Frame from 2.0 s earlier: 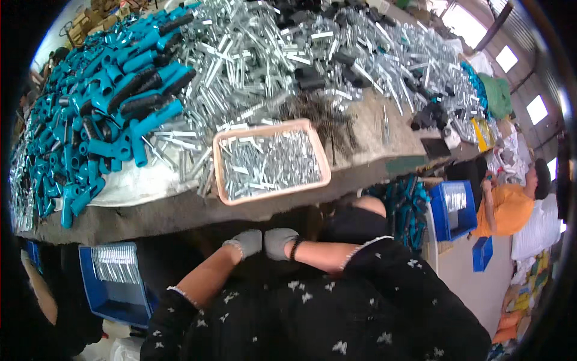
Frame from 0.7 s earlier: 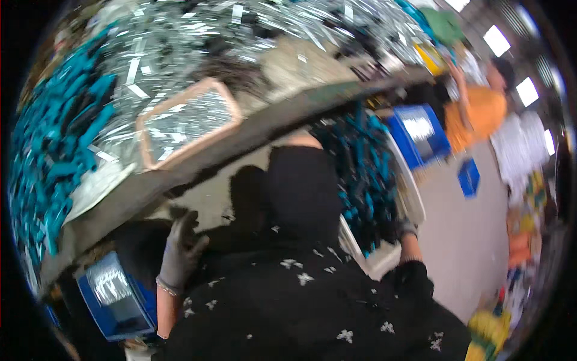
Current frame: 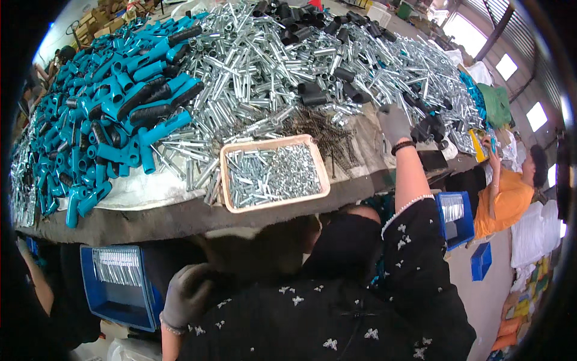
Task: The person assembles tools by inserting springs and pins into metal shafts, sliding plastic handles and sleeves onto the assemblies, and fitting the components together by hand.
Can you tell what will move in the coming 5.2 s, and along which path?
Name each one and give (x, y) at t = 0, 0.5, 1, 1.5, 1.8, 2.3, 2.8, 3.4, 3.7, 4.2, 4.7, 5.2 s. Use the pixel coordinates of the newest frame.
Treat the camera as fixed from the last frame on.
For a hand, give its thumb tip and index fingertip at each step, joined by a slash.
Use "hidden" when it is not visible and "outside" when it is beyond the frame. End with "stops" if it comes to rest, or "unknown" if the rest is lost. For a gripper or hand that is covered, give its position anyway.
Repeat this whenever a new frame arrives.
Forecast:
slotted metal tube: hidden hidden hidden (257, 253) (242, 271) (236, 258) (212, 250) (130, 250) (137, 275) (156, 271) (184, 264) (231, 250)
thin metal shaft: hidden hidden hidden hidden hidden hidden hidden hidden hidden hidden (125, 264) (151, 270)
left hand: (210, 284)/(210, 271) (197, 225)/(193, 208) (165, 170)/(169, 161) (239, 263)/(234, 230) (258, 285)/(237, 238) (235, 255)/(245, 259) (204, 263)/(203, 258) (144, 267)/(136, 250) (141, 276)/(143, 274) (138, 269)/(139, 269) (139, 274)/(138, 273) (237, 271)/(238, 270)
right hand: (376, 111)/(380, 109) (318, 81)/(331, 81) (345, 79)/(342, 77) (270, 268)/(264, 235) (245, 283)/(251, 269) (212, 145)/(220, 135) (293, 175)/(281, 164) (249, 259)/(240, 227) (268, 244)/(260, 236) (267, 248)/(260, 242) (260, 255)/(253, 247) (252, 273)/(245, 262)

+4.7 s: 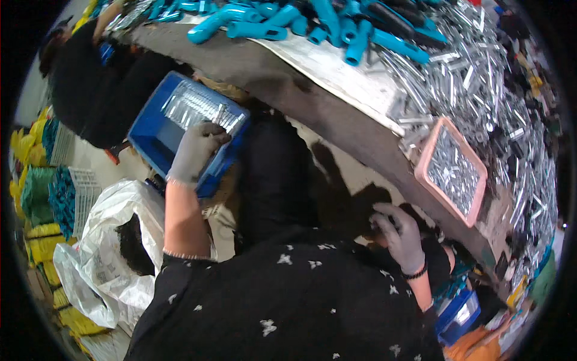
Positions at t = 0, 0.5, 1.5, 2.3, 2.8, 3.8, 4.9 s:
teal plastic slotted housing: (401, 47) hidden hidden hidden hidden (439, 120) (385, 244)
slotted metal tube: (291, 166) (362, 195) (373, 232) (373, 231) (369, 222) (338, 196) (343, 242)
short metal plunger: hidden (369, 218) (410, 232) (392, 228) (386, 221) (357, 187) hidden
thin metal shaft: (219, 117) (253, 145) (355, 230) (350, 231) (345, 223) (297, 215) (330, 243)
left hand: (227, 138)/(225, 136) (354, 218)/(349, 217) (357, 241)/(361, 227) (354, 241)/(358, 225) (348, 235)/(351, 217) (314, 205)/(317, 198) (367, 227)/(358, 236)
right hand: (378, 220)/(377, 207) (362, 230)/(363, 215) (396, 235)/(400, 231) (399, 221)/(391, 220) (394, 215)/(392, 213) (446, 141)/(446, 110) (389, 242)/(390, 234)

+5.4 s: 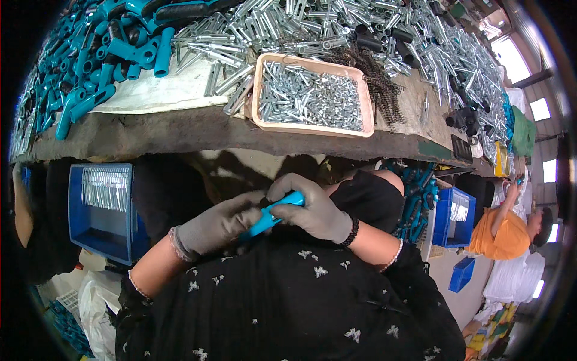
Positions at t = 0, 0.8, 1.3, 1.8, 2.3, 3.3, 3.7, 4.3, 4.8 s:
teal plastic slotted housing: (272, 215) (250, 189) (243, 194) (246, 206) (259, 203) (260, 161) (254, 170) (236, 174) (227, 174)
slotted metal tube: (235, 233) (223, 236) (221, 238) hidden hidden (241, 223) hidden hidden hidden
small metal pin: hidden hidden (252, 187) (253, 200) (257, 192) (266, 171) (253, 193) (242, 185) (233, 179)
left hand: (258, 208)/(265, 197) (235, 194)/(252, 188) (234, 198)/(249, 192) (239, 212)/(255, 193) (248, 216)/(258, 197) (246, 172)/(261, 150) (252, 197)/(248, 155) (230, 177)/(246, 173) (216, 173)/(239, 166)
right hand: (273, 211)/(272, 199) (311, 100)/(314, 97) (260, 187)/(264, 179) (254, 205)/(256, 187) (260, 214)/(260, 188) (271, 171)/(279, 163) (251, 189)/(254, 188) (335, 111)/(338, 104) (343, 98)/(339, 96)

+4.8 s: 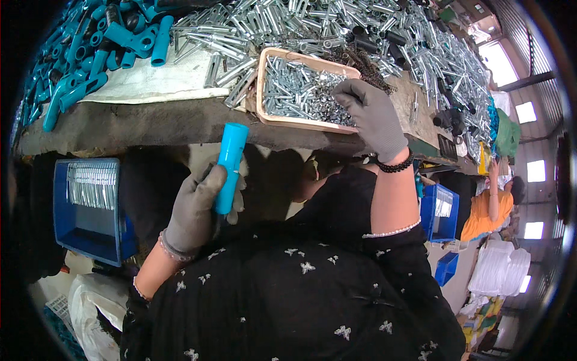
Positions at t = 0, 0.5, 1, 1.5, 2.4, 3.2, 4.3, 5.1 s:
teal plastic slotted housing: (230, 167) (218, 168) (209, 190) (163, 129) (241, 164) (300, 204) (278, 173) (219, 166)
black plastic sleeve: (365, 44) (365, 44) (365, 44) (365, 44) (389, 55) (308, 181) (269, 177) (213, 173)
slotted metal tube: hidden (214, 237) (187, 244) (191, 192) hidden hidden hidden hidden
short metal plunger: hidden (218, 163) (207, 193) hidden hidden hidden hidden hidden
dark coil spring: hidden hidden hidden hidden hidden hidden (319, 161) (232, 144)
left hand: (221, 165)/(240, 159) (190, 157)/(243, 148) (177, 182)/(229, 199) (138, 140)/(178, 126) (229, 167)/(248, 165) (311, 194)/(308, 167) (277, 197)/(274, 169) (218, 191)/(215, 167)
right hand: (342, 96)/(338, 93) (234, 188)/(239, 174) (207, 222)/(201, 168) (190, 221)/(201, 222) (379, 66)/(376, 54) (324, 195)/(324, 151) (336, 166)/(331, 155) (302, 2)/outside

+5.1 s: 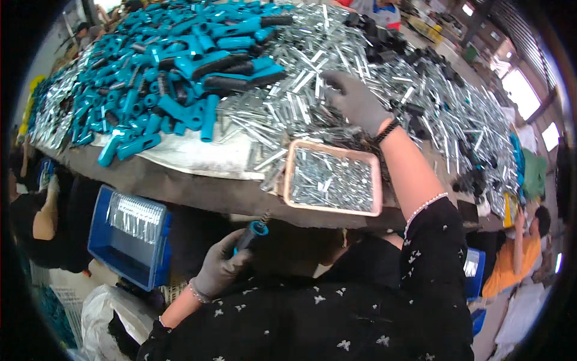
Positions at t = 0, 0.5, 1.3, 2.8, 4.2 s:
teal plastic slotted housing: (253, 234) (235, 231) (258, 282) (251, 272) (293, 257)
teal handle with black grip: (266, 75) (257, 77) (310, 274) (326, 266) (355, 228)
black plastic sleeve: (248, 238) (217, 237) (257, 294) (262, 288) (333, 262)
dark coil spring: (266, 218) (248, 214) hidden hidden hidden
left hand: (250, 253)/(250, 233) (230, 250)/(232, 232) (266, 296)/(273, 278) (268, 294)/(274, 267) (295, 264)/(299, 238)
right hand: (327, 89)/(323, 76) (270, 88)/(266, 73) (335, 278)/(325, 257) (385, 271)/(365, 254) (348, 213)/(345, 193)

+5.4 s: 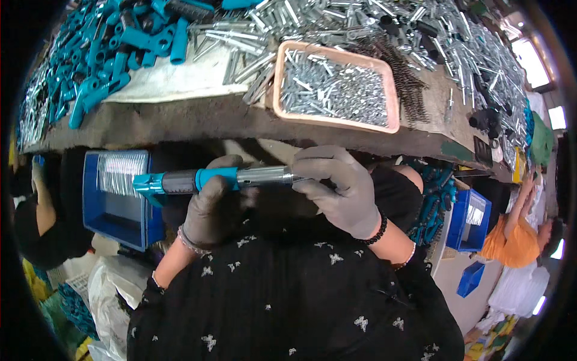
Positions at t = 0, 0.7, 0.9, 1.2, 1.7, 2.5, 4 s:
teal plastic slotted housing: (213, 179) (208, 195) (207, 198) (202, 192) (203, 192) (205, 189) (281, 178)
teal handle with black grip: (149, 185) (142, 203) (138, 211) (142, 202) (138, 206) (141, 206) (346, 182)
black plastic sleeve: (179, 182) (175, 200) (174, 205) (171, 198) (171, 200) (173, 198) (302, 175)
slotted metal tube: (263, 176) (254, 190) (256, 188) (244, 189) (248, 184) (251, 179) hidden
thin metal shaft: (298, 175) (295, 184) (288, 185) (279, 186) (287, 176) (286, 170) hidden
left hand: (213, 181)/(236, 158) (215, 202)/(225, 173) (217, 205)/(226, 175) (206, 193)/(221, 172) (209, 193)/(221, 174) (210, 191)/(222, 170) (269, 185)/(276, 162)
right hand: (299, 188)/(297, 169) (286, 190)/(284, 180) (287, 176)/(283, 181) (276, 189)/(273, 176) (276, 190)/(276, 168) (288, 196)/(287, 190) (336, 179)/(332, 178)

